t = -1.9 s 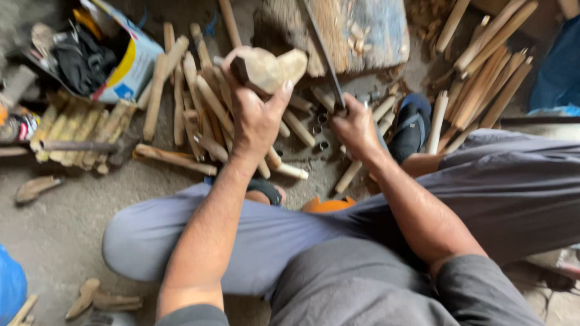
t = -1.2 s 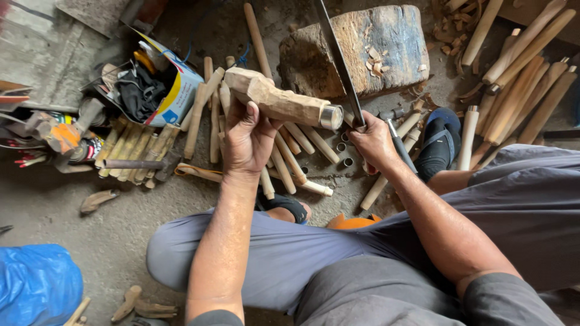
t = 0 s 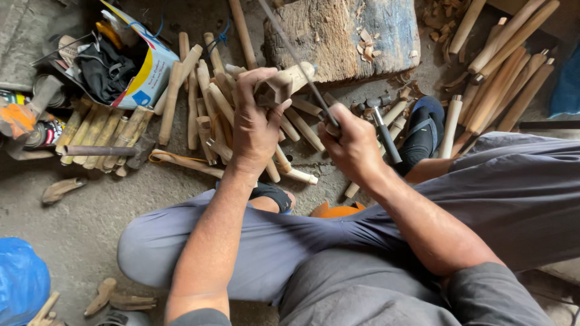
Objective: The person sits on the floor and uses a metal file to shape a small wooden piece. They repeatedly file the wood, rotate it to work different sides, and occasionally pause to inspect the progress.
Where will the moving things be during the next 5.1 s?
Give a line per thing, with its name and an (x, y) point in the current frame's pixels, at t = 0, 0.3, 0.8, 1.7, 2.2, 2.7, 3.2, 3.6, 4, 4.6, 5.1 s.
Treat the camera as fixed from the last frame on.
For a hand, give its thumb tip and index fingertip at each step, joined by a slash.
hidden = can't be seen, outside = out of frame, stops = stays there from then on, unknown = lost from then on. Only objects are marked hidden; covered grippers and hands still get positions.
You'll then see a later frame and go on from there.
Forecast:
carved wooden handle with metal ferrule: (288, 82) (291, 86) (289, 83) (288, 89) (290, 76) (290, 71) (287, 78) (291, 66) (293, 72) (293, 78) (272, 71)
long metal blade tool with reddish handle: (301, 69) (320, 65) (319, 67) (304, 76) (308, 65) (346, 62) (323, 65) (327, 60) (330, 60) (331, 63) (333, 53)
left hand: (290, 98)/(266, 74) (288, 97)/(269, 72) (291, 94)/(272, 64) (293, 95)/(273, 68) (295, 88)/(276, 64) (292, 90)/(276, 66) (291, 80)/(270, 50) (293, 87)/(277, 61) (297, 86)/(278, 62) (298, 88)/(279, 65) (282, 82)/(250, 60)
right hand: (321, 125)/(331, 125) (330, 125)/(336, 123) (333, 124)/(334, 118) (326, 127)/(328, 120) (330, 123)/(332, 112) (334, 116)/(344, 119) (329, 117)/(331, 111) (324, 123)/(323, 111) (339, 109)/(347, 112) (339, 111)/(343, 112) (342, 117)/(341, 109)

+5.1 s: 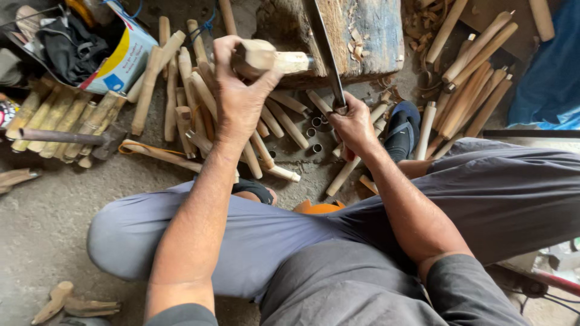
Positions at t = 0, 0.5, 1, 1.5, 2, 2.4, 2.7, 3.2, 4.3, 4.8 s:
carved wooden handle with metal ferrule: (272, 62) (270, 74) (253, 90) (269, 81) (282, 72) (274, 77) (277, 70) (277, 71) (281, 70) (281, 69)
long metal blade tool with reddish handle: (326, 53) (325, 47) (327, 50) (334, 55) (311, 55) (290, 59) (298, 64) (295, 59) (306, 60) (319, 58)
left hand: (281, 73)/(251, 48) (246, 76)/(253, 52) (237, 85)/(237, 52) (256, 83)/(243, 46) (285, 81)/(272, 55) (287, 78)/(268, 55) (289, 78)/(268, 53) (288, 77)/(266, 55) (288, 85)/(271, 63) (284, 83)/(270, 57)
right hand: (332, 115)/(331, 107) (332, 119)/(329, 110) (331, 117)/(329, 110) (337, 119)/(336, 112) (326, 118)/(336, 118) (318, 118)/(322, 116) (322, 113)/(328, 113) (323, 111)/(329, 112) (326, 118)/(332, 120) (329, 116)/(341, 119)

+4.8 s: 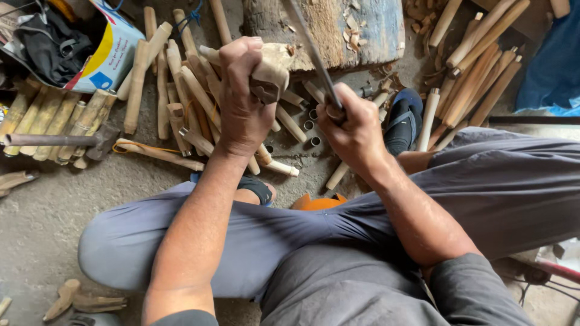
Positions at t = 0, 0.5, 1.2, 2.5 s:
carved wooden handle with metal ferrule: (272, 67) (277, 66) (275, 74) (249, 61)
long metal blade tool with reddish handle: (313, 53) (329, 48) (299, 55) (334, 31)
left hand: (276, 82)/(258, 56) (281, 75)/(259, 53) (287, 71)/(265, 51) (236, 76)/(207, 35)
right hand: (325, 114)/(338, 118) (332, 103)/(343, 110) (318, 111)/(318, 111) (339, 104)/(338, 97)

